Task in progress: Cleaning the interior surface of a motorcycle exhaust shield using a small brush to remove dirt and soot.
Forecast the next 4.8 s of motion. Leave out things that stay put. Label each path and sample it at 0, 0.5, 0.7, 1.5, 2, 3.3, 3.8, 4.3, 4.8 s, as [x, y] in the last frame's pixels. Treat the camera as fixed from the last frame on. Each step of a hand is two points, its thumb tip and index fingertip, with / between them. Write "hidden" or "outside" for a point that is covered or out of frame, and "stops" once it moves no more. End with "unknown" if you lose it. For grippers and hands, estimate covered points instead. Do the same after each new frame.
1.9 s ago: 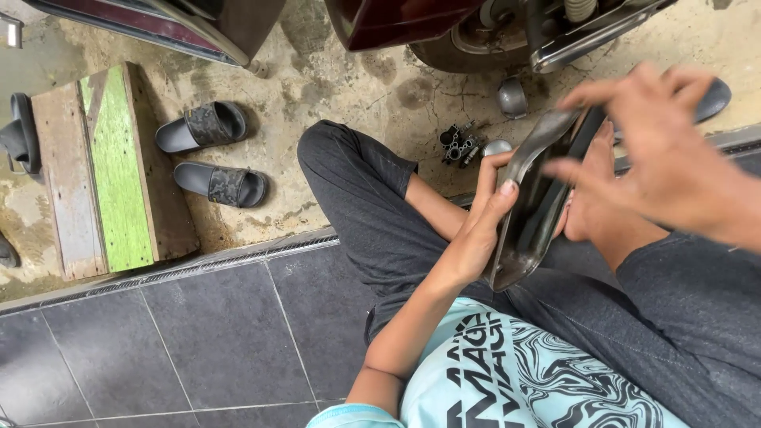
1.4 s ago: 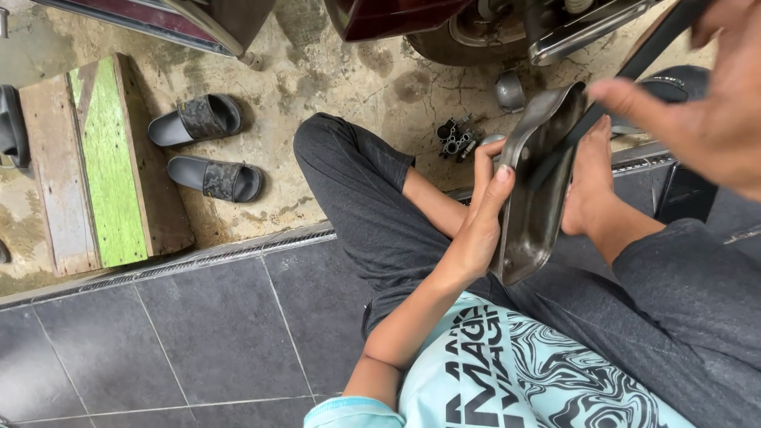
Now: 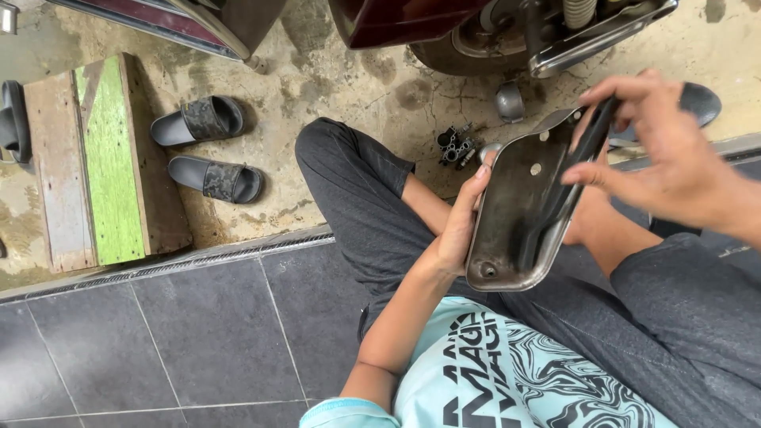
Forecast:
metal exhaust shield: [523, 204] [530, 201] [527, 202] [532, 213] [522, 201] [507, 195] [522, 207] [511, 198] [513, 195]
black cleaning brush: [568, 184] [621, 116] [571, 192] [559, 185] [597, 116] [547, 159] [569, 140] [546, 174] [563, 131]
left hand: [485, 165]/[514, 145] [477, 172]/[524, 168] [479, 172]/[526, 169] [484, 172]/[527, 162] [470, 166]/[518, 162] [458, 162]/[512, 159] [475, 170]/[525, 166] [466, 166]/[502, 152] [463, 165]/[517, 160]
right hand: [606, 129]/[661, 46] [632, 109]/[688, 22] [594, 163]/[631, 75] [581, 155]/[617, 70] [595, 119]/[652, 54] [564, 138]/[593, 110] [570, 143]/[600, 117] [572, 140]/[605, 115] [582, 120]/[629, 87]

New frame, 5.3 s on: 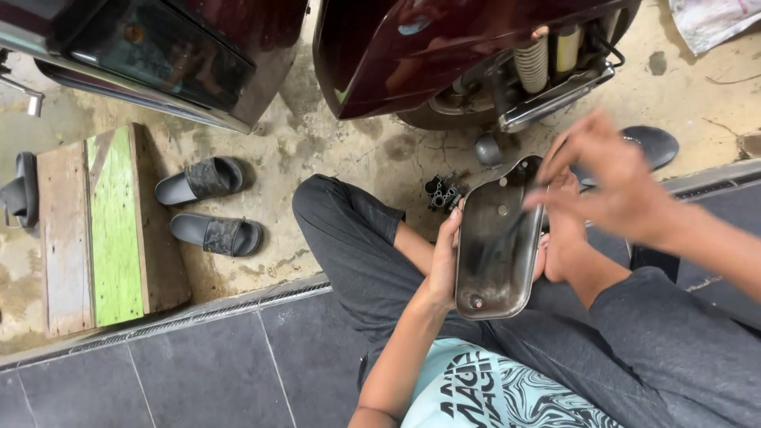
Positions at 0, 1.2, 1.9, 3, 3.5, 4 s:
metal exhaust shield: [498, 243] [497, 233] [500, 229] [488, 236] [476, 228] [470, 230]
black cleaning brush: [520, 216] [528, 183] [526, 199] [522, 211] [550, 153] [526, 190]
left hand: [453, 210]/[496, 202] [448, 204]/[498, 200] [449, 204]/[497, 193] [454, 218]/[475, 198] [446, 216]/[465, 192] [434, 211]/[463, 185]
right hand: [538, 189]/[561, 165] [538, 169]/[567, 142] [538, 171]/[566, 136] [538, 195]/[555, 142] [551, 165]/[583, 107] [534, 185]/[554, 125]

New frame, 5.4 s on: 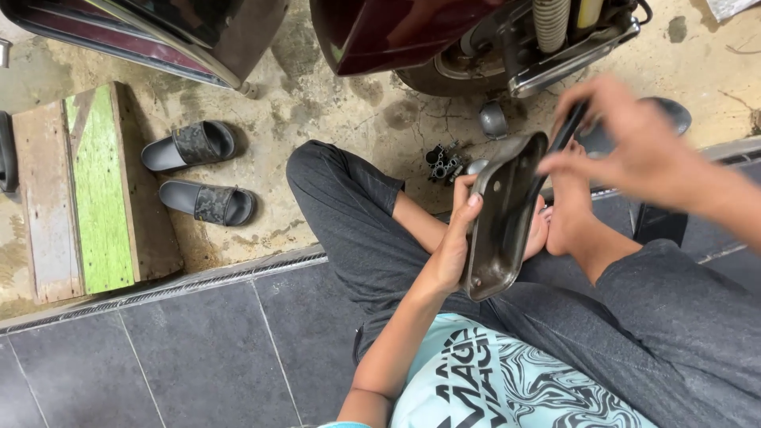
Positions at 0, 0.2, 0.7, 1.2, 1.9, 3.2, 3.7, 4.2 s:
metal exhaust shield: [503, 218] [504, 220] [506, 216] [498, 215] [498, 203] [514, 206] stops
black cleaning brush: [542, 176] [572, 135] [549, 184] [530, 193] [540, 196] [550, 193] [546, 190] [554, 194]
black smartphone: [661, 222] [661, 222] [661, 222] [661, 222] [661, 222] [674, 217] [669, 204] [674, 206]
left hand: [478, 196]/[492, 181] [474, 194]/[491, 182] [474, 192]/[495, 185] [472, 188]/[489, 178] [457, 199]/[497, 184] [470, 189]/[512, 193] [476, 187]/[537, 185] [481, 189]/[541, 183]
right hand: [556, 163]/[568, 103] [572, 140]/[603, 74] [560, 171]/[583, 113] [547, 169]/[557, 111] [546, 178]/[563, 96] [607, 173]/[621, 161] [591, 189]/[607, 172] [590, 149]/[568, 102]

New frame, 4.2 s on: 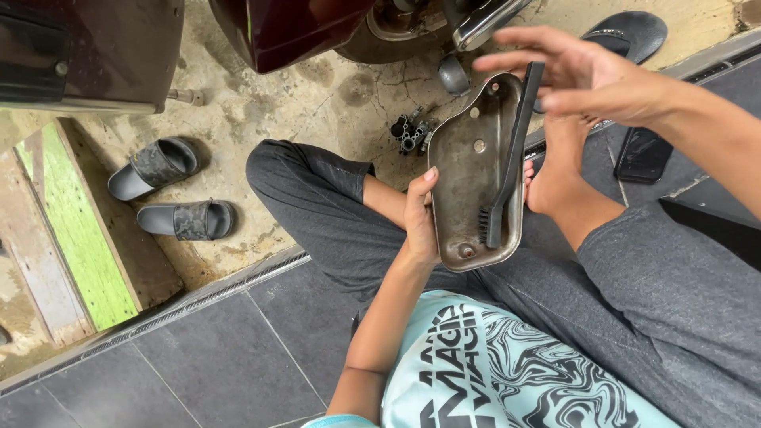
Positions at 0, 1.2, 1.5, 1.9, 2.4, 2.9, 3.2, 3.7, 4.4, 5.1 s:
metal exhaust shield: [476, 178] [482, 187] [472, 192] [468, 192] [469, 189] [471, 188] [475, 188] [471, 187] [476, 185] [481, 186]
black cleaning brush: [514, 157] [544, 78] [531, 73] [525, 73] [510, 146] [518, 131] [504, 164] [539, 79] [535, 63] [525, 76]
left hand: [435, 168]/[501, 146] [440, 179]/[507, 168] [438, 191]/[451, 141] [440, 192]/[453, 147] [441, 194]/[453, 148] [441, 195]/[451, 144] [443, 189]/[464, 143] [443, 187]/[451, 143] [440, 181]/[462, 141] [441, 178]/[492, 155]
right hand: [548, 99]/[517, 51] [545, 56]/[538, 35] [533, 72]/[537, 13] [532, 69]/[537, 5] [531, 103]/[531, 48] [550, 94]/[548, 40] [535, 118]/[531, 67] [544, 79]/[560, 17] [543, 58]/outside [535, 77]/[549, 16]

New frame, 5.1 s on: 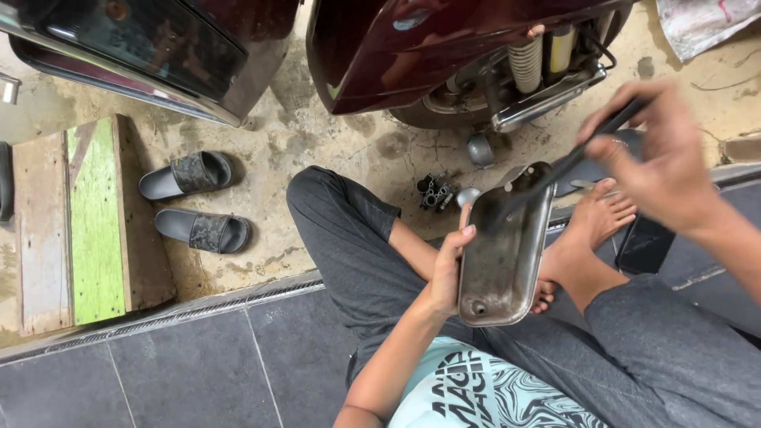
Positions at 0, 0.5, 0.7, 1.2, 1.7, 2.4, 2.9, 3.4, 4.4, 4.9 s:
metal exhaust shield: [503, 247] [499, 248] [498, 248] [488, 247] [492, 250] [484, 246] [480, 255] [476, 249] stops
black cleaning brush: [565, 165] [529, 204] [538, 183] [544, 176] [508, 226] [504, 228] [537, 175] [519, 211] [526, 193] [501, 235]
left hand: [470, 232]/[515, 222] [467, 226]/[526, 233] [465, 227]/[518, 229] [455, 223]/[515, 229] [463, 222]/[516, 228] [450, 222]/[505, 226] [441, 221]/[480, 227] stops
right hand: [572, 167]/[593, 125] [550, 184]/[562, 142] [554, 174]/[561, 134] [553, 168]/[572, 128] [530, 186]/[541, 148] [528, 187]/[535, 150] [548, 167]/[567, 130] [531, 186]/[549, 148] [530, 181]/[546, 145] [520, 195]/[533, 159]

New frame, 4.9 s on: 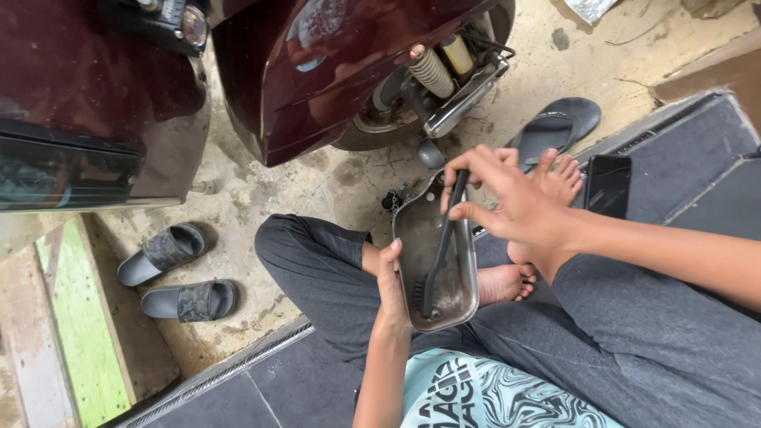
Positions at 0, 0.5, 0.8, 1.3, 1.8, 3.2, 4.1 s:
black cleaning brush: [444, 244] [458, 188] [452, 221] [462, 186] [449, 249] [462, 216] [453, 214]
left hand: [392, 236]/[433, 232] [404, 242]/[450, 231] [401, 236]/[442, 233] [406, 247]/[454, 230] [412, 247]/[465, 233] [408, 243]/[473, 232] [402, 245]/[462, 233]
right hand: [450, 202]/[454, 165] [458, 177]/[466, 140] [458, 190]/[463, 151] [469, 176]/[473, 141] [461, 205]/[458, 180] [468, 194]/[478, 156] [468, 193]/[473, 167]

